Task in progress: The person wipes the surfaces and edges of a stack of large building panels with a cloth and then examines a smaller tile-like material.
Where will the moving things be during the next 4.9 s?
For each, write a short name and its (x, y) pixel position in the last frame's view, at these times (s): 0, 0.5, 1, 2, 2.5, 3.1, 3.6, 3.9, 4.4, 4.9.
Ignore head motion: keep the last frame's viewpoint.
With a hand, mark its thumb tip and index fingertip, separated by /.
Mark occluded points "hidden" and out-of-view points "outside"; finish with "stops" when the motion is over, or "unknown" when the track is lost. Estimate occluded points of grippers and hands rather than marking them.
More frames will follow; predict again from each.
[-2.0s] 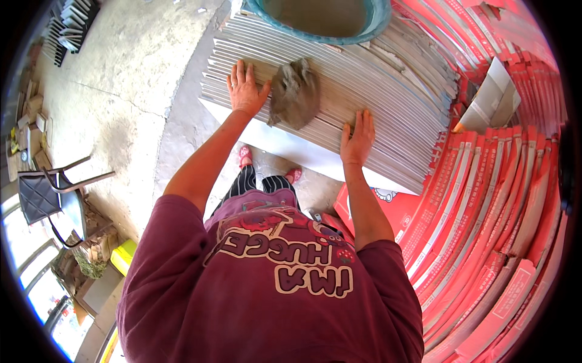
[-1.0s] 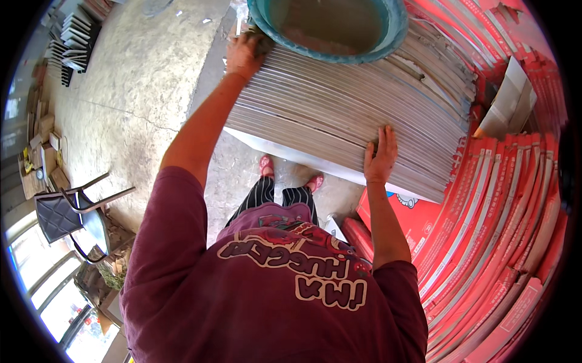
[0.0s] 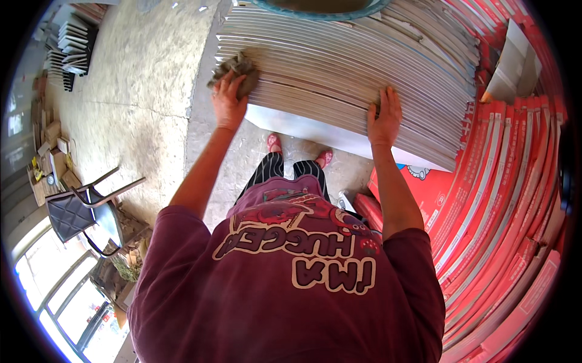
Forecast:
gray-brown cloth: (236, 73) (344, 102) (337, 104) (321, 82) (433, 82) (445, 142) (362, 111) (327, 73) (326, 67) (326, 67)
left hand: (243, 94)/(245, 76) (339, 107)/(339, 83) (261, 62)/(246, 49) (258, 64)/(244, 50) unknown
right hand: (375, 104)/(384, 89) (374, 104)/(383, 90) (374, 105)/(383, 90) (341, 94)/(328, 80) (438, 98)/(441, 80) (442, 155)/(451, 142) (367, 130)/(369, 110) (334, 94)/(341, 68) (381, 107)/(396, 96) (381, 107)/(395, 96)

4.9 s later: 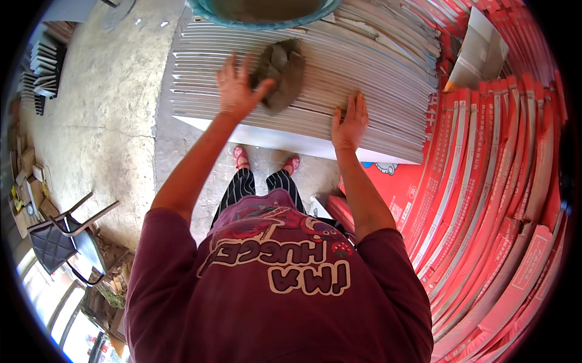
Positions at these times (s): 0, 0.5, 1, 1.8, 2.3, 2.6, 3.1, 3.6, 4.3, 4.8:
gray-brown cloth: (279, 74) (264, 56) (190, 34) (209, 88) (268, 100) (270, 103) (402, 137) (354, 115) (324, 84) (316, 98)
left hand: (267, 81)/(248, 53) (264, 70)/(269, 53) (189, 43)/(186, 29) (222, 102)/(209, 87) (285, 111)/(267, 91) (274, 118)/(265, 99) (205, 177)/(205, 175) (205, 180)/(207, 178) (201, 202)/(203, 200) (200, 189)/(202, 187)
right hand: (339, 109)/(352, 96) (342, 110)/(353, 96) (343, 110)/(353, 96) (340, 107)/(352, 94) (291, 121)/(301, 95) (280, 130)/(277, 111) (403, 155)/(415, 147) (362, 125)/(366, 111) (334, 112)/(351, 90) (314, 126)/(313, 111)

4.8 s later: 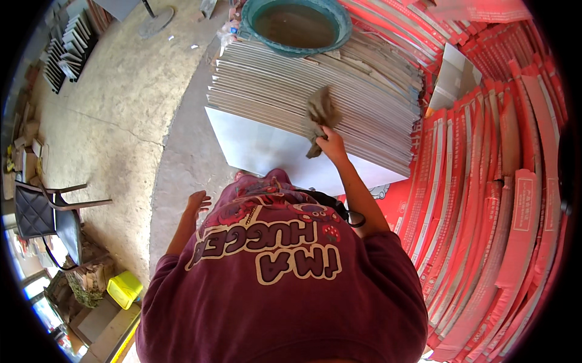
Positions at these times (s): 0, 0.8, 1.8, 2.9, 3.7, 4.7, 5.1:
gray-brown cloth: (321, 115) (318, 108) (253, 80) (301, 120) (308, 145) (293, 104) (294, 76)
left hand: (204, 191)/(205, 192) (203, 197)/(204, 198) (191, 216)/(193, 217) (259, 127)/(263, 115) (291, 129)/(298, 123) (282, 57)/(291, 43) (240, 14)/(247, 4)
right hand: (318, 137)/(318, 125) (327, 128)/(335, 111) (265, 90)/(264, 79) (333, 143)/(325, 135) (329, 160)/(323, 150) (320, 137)/(324, 128) (373, 107)/(373, 93)

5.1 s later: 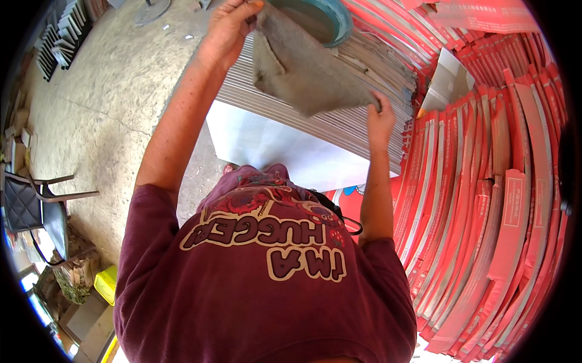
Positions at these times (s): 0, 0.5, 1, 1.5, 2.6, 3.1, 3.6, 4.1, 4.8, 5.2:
gray-brown cloth: (300, 69) (284, 115) (297, 89) (294, 88) (257, 150) (262, 65) (265, 70) (267, 72) (351, 130) (363, 142)
left hand: (255, 2)/outside (232, 109)/(236, 104) (258, 91)/(254, 71) (259, 105)/(264, 96) (221, 122)/(223, 121) (221, 73)/(225, 67) (233, 83)/(236, 66) (233, 90)/(236, 75) (315, 149)/(328, 136) (332, 146)/(338, 143)
right hand: (372, 105)/(373, 92) (332, 153)/(328, 143) (338, 117)/(345, 102) (316, 134)/(320, 119) (307, 145)/(306, 141) (298, 103)/(298, 94) (303, 128)/(304, 112) (292, 103)/(290, 93) (378, 160)/(376, 152) (378, 175)/(380, 167)

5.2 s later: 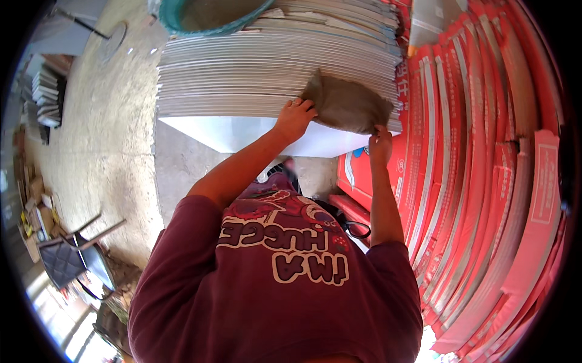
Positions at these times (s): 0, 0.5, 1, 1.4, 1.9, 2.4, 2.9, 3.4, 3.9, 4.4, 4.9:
gray-brown cloth: (346, 103) (274, 115) (219, 182) (200, 189) (199, 178) (200, 179) (185, 179) (161, 194) (128, 198) (96, 166) (77, 143)
left hand: (309, 119)/(315, 114) (238, 132)/(239, 127) (190, 194)/(191, 190) (178, 205)/(178, 202) (184, 208)/(183, 206) (190, 212)/(189, 209) (175, 211)/(175, 210) (157, 223)/(158, 221) (129, 224)/(128, 221) (96, 183)/(97, 182) (80, 168)/(82, 168)
right hand: (376, 136)/(377, 126) (311, 151)/(307, 142) (254, 170)/(252, 166) (226, 167)/(225, 163) (223, 157)/(224, 153) (220, 151)/(220, 148) (203, 153)/(203, 150) (169, 165)/(169, 162) (130, 171)/(129, 169) (98, 144)/(98, 143) (78, 117)/(78, 115)

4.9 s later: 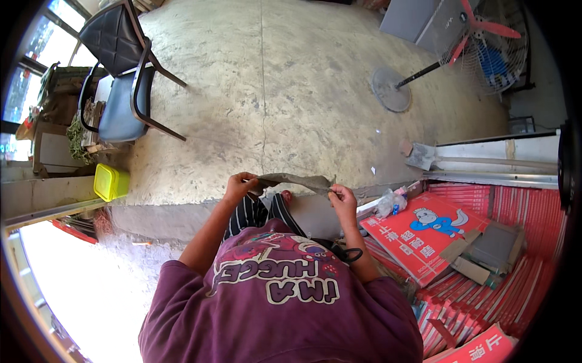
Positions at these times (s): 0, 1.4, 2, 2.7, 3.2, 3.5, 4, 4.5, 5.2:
gray-brown cloth: (293, 181) (239, 99) (271, 37) (264, 8) outside outside outside outside outside
left hand: (256, 180)/(256, 178) (216, 94)/(218, 85) (270, 31)/(276, 26) outside outside outside outside outside outside
right hand: (329, 192)/(331, 188) (277, 100)/(277, 98) (281, 42)/(273, 30) (276, 16)/(274, 12) outside outside outside outside outside

